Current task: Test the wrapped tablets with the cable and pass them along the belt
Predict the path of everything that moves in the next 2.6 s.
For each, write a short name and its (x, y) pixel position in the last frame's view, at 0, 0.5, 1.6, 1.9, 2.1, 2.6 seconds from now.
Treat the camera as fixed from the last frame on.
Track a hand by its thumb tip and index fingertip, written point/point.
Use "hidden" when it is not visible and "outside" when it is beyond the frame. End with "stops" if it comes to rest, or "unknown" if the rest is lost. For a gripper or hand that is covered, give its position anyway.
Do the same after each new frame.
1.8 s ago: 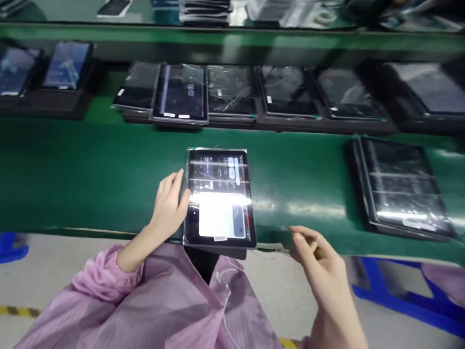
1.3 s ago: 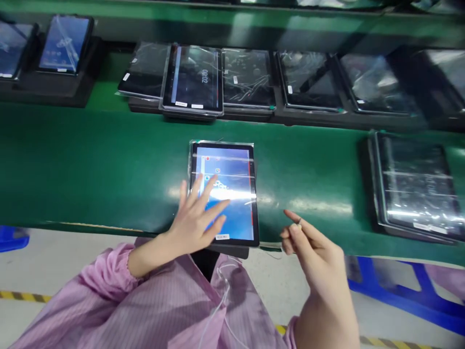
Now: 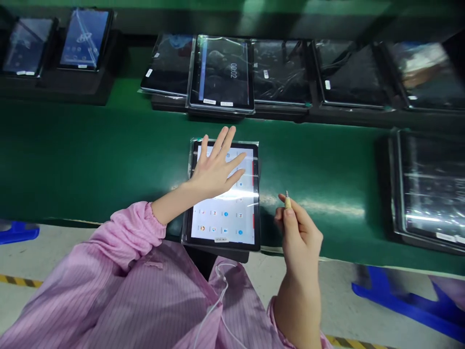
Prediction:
film-wrapped tablet with one label: (223, 193) (221, 192) (207, 198) (204, 200) (203, 201) (202, 203)
white earphone cable with yellow plug: (272, 253) (263, 260) (262, 219) (258, 217) (257, 218) (254, 217)
left hand: (242, 170)/(245, 156) (198, 142)/(198, 133) (184, 159)/(187, 144) (179, 160)/(183, 146) (177, 161)/(182, 147) (175, 160)/(183, 151)
right hand: (285, 208)/(278, 197) (269, 165)/(262, 170) (261, 156)/(256, 157) (255, 155)/(251, 155) (255, 156)/(251, 156) (249, 159)/(246, 158)

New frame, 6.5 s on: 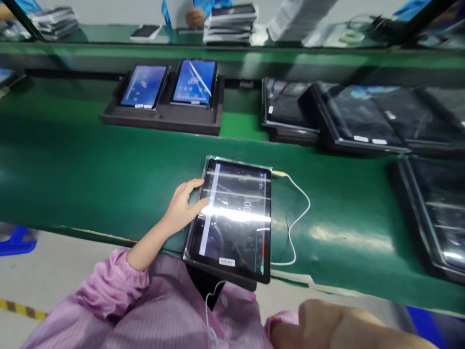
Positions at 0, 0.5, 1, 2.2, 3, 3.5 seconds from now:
film-wrapped tablet with one label: (232, 217) (227, 212) (218, 210) (198, 215) (184, 219) (183, 217)
white earphone cable with yellow plug: hidden (282, 226) (276, 227) (266, 233) (254, 236) (250, 223)
left hand: (205, 201)/(204, 184) (208, 207)/(202, 185) (201, 200)/(198, 184) (190, 272)/(171, 217) (178, 279)/(168, 212) (170, 259)/(170, 209)

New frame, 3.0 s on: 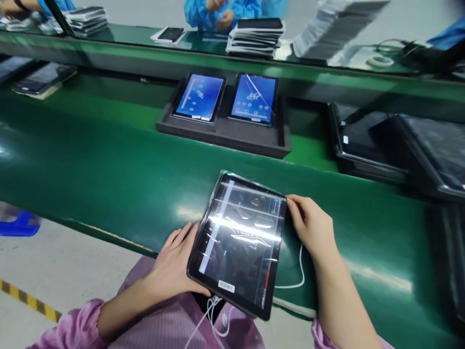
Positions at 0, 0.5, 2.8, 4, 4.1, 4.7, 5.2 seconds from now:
film-wrapped tablet with one label: (239, 242) (229, 236) (203, 104) stops
film-wrapped tablet with two labels: (456, 260) hidden outside (225, 234) (222, 235) (215, 232) (213, 229)
white earphone cable with yellow plug: (302, 267) (290, 248) (379, 319) (205, 321) (207, 319) (213, 325) (260, 325)
left hand: (208, 298)/(199, 222) (200, 275)/(201, 220) (174, 136)/(179, 125) (189, 220)/(194, 208) (182, 219)/(187, 208) (189, 213)/(197, 199) (176, 245)/(192, 225)
right hand: (288, 202)/(282, 200) (277, 198)/(275, 197) outside (287, 222)/(272, 214) (273, 215)/(260, 208) (268, 227)/(262, 219) (288, 336)/(285, 313)

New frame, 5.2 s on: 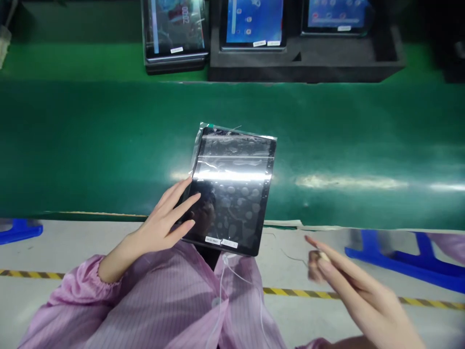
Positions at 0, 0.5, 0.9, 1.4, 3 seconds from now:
film-wrapped tablet with two labels: (230, 190) (232, 188) (230, 189) (229, 188) (234, 178)
white earphone cable with yellow plug: (287, 256) (296, 250) (280, 238) (297, 214) (307, 170)
left hand: (189, 218)/(202, 193) (192, 237)/(211, 224) (195, 209)/(206, 185) (197, 193)/(199, 160) (203, 184)/(202, 148)
right hand: (317, 257)/(306, 238) (329, 256)/(322, 251) (297, 228)/(291, 215) (294, 148)/(287, 147) (285, 191)/(277, 170)

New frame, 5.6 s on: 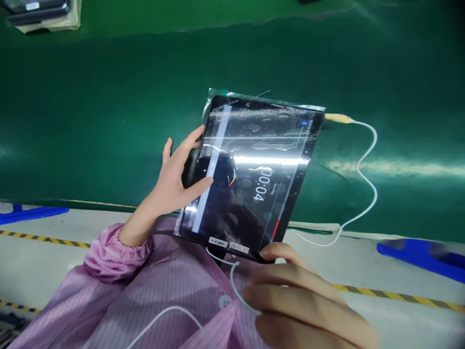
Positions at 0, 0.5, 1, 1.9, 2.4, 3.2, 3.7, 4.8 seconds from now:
film-wrapped tablet with two labels: (248, 174) (242, 176) (237, 177) (245, 175) (245, 176) (246, 176) (241, 190) (315, 92)
white earphone cable with yellow plug: (367, 184) (359, 182) (361, 207) (336, 230) (338, 228) (339, 227) (351, 231) hidden
right hand: (269, 328)/(246, 329) (270, 304)/(242, 298) unknown

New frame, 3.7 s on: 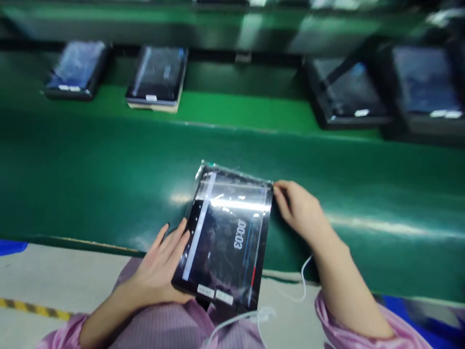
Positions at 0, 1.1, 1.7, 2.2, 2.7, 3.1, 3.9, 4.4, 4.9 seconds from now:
film-wrapped tablet with two labels: (226, 238) (264, 181) (324, 68) (345, 79) stops
film-wrapped tablet with one label: (157, 76) (157, 76) (157, 76) (188, 68) (196, 63) (179, 145) (177, 224) (172, 217) (172, 217)
white earphone cable with yellow plug: (303, 277) hidden hidden (327, 256) (336, 265) (338, 275) (276, 245) (265, 224) (255, 239)
left hand: (195, 291)/(188, 230) (236, 238)/(222, 182) (282, 127)/(272, 102) (171, 89)/(173, 96) (180, 78)/(182, 83) (166, 161)/(157, 160) (157, 180)/(161, 167) (157, 175)/(166, 165) (166, 182)/(169, 162)

